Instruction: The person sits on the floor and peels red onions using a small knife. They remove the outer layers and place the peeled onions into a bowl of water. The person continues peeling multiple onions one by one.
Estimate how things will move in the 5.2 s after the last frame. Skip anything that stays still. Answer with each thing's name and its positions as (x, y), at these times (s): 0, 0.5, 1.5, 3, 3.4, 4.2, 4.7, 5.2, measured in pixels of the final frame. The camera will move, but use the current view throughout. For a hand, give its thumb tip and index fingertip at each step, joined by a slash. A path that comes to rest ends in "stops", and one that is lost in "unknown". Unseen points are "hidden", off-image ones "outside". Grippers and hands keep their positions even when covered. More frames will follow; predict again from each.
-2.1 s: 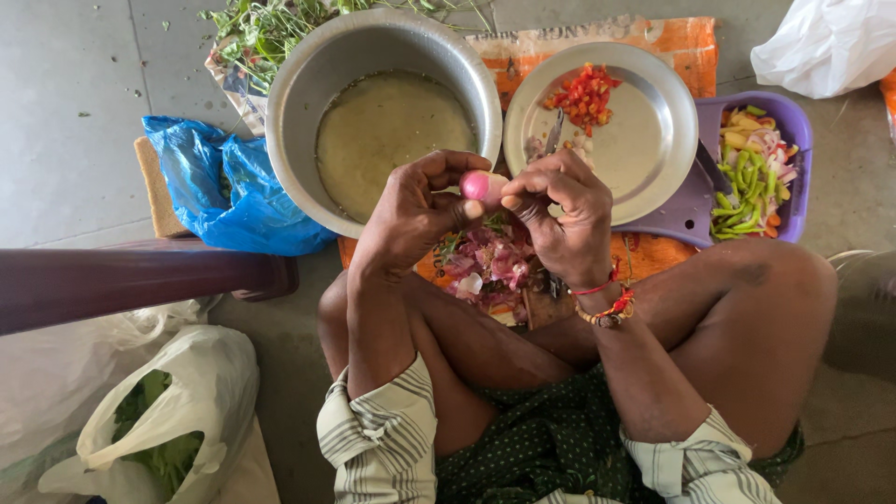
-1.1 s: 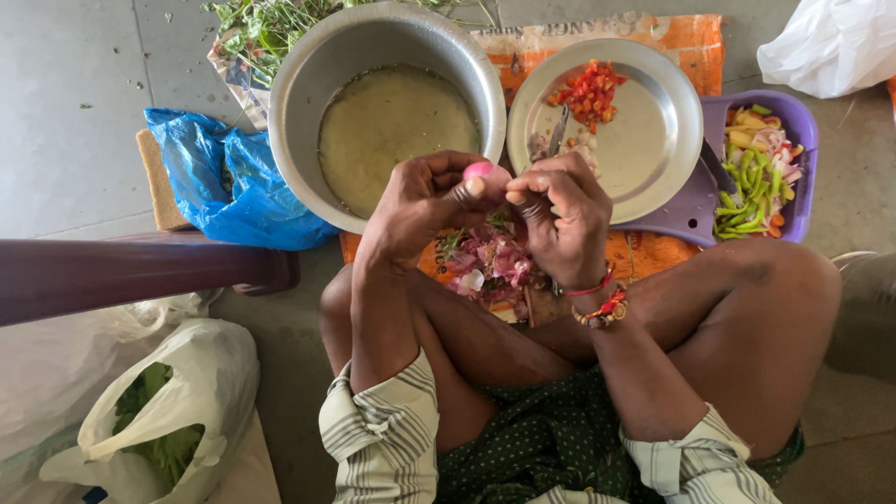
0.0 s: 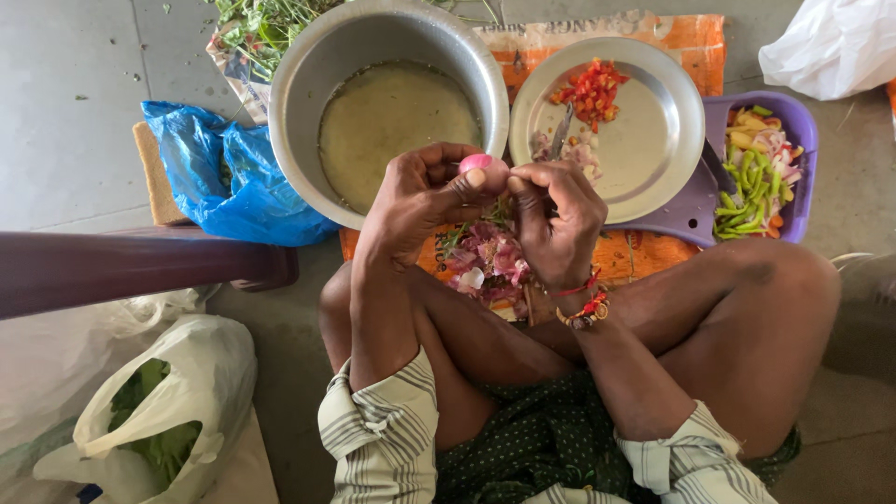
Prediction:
red onion: (483, 174) (486, 181) (467, 164) (507, 193) (503, 194) (496, 197) (489, 188) (488, 170)
left hand: (481, 172)/(483, 158) (479, 196)/(488, 145) (460, 165)/(461, 140) (496, 181)/(509, 168) (506, 187)/(515, 181) (501, 178)/(504, 181) (477, 165)/(494, 164) (470, 155)/(474, 149)
right hand: (515, 174)/(522, 169) (546, 171)/(554, 171) (509, 215)/(519, 178) (521, 212)/(518, 186) (518, 211)/(528, 201) (516, 206)/(520, 197) (520, 234)/(527, 231) (503, 194)/(521, 167)

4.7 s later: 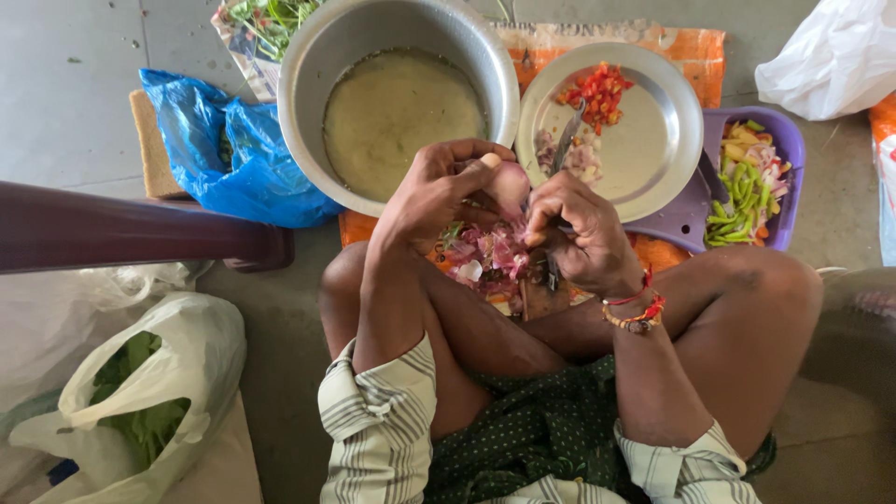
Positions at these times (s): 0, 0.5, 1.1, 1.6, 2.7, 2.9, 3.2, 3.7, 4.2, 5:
red onion: (505, 183) (506, 165) (491, 136) (555, 193) (559, 159) (565, 161) (536, 164) (566, 165) (569, 167) (559, 170)
left hand: (496, 159)/(511, 160) (490, 149)/(493, 143) (483, 148)/(475, 123) (552, 198)/(547, 175) (553, 170)/(547, 165) (556, 160)/(555, 153) (539, 163)/(530, 151) (565, 173)/(556, 158) (567, 171)/(563, 159) (556, 160)/(552, 163)
right hand: (533, 231)/(542, 229) (519, 190)/(538, 165) (489, 270)/(479, 253) (561, 211)/(568, 174) (571, 174)/(568, 162) (575, 159)/(576, 146) (615, 148)/(616, 141) (568, 180)/(569, 161) (573, 177)/(571, 163) (569, 173)/(574, 166)

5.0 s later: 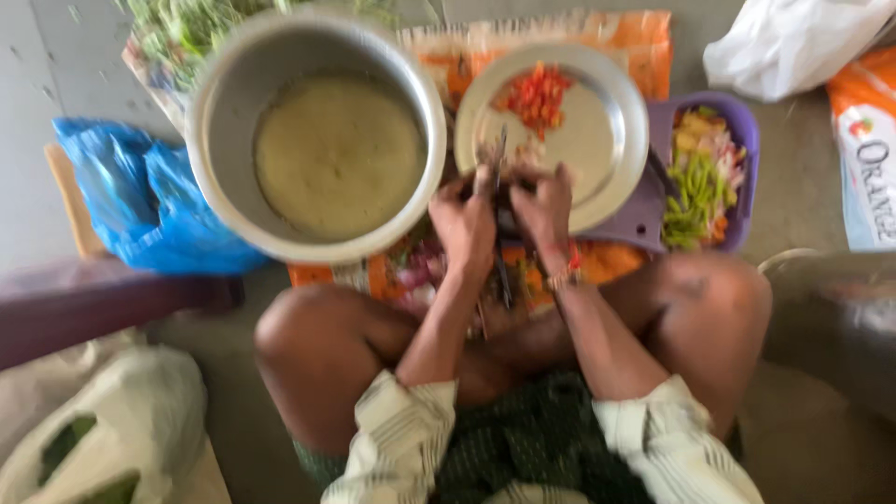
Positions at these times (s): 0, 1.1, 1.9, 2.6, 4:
right hand: (509, 175)/(515, 166) (509, 171)/(509, 163) (500, 164)/(495, 155) stops

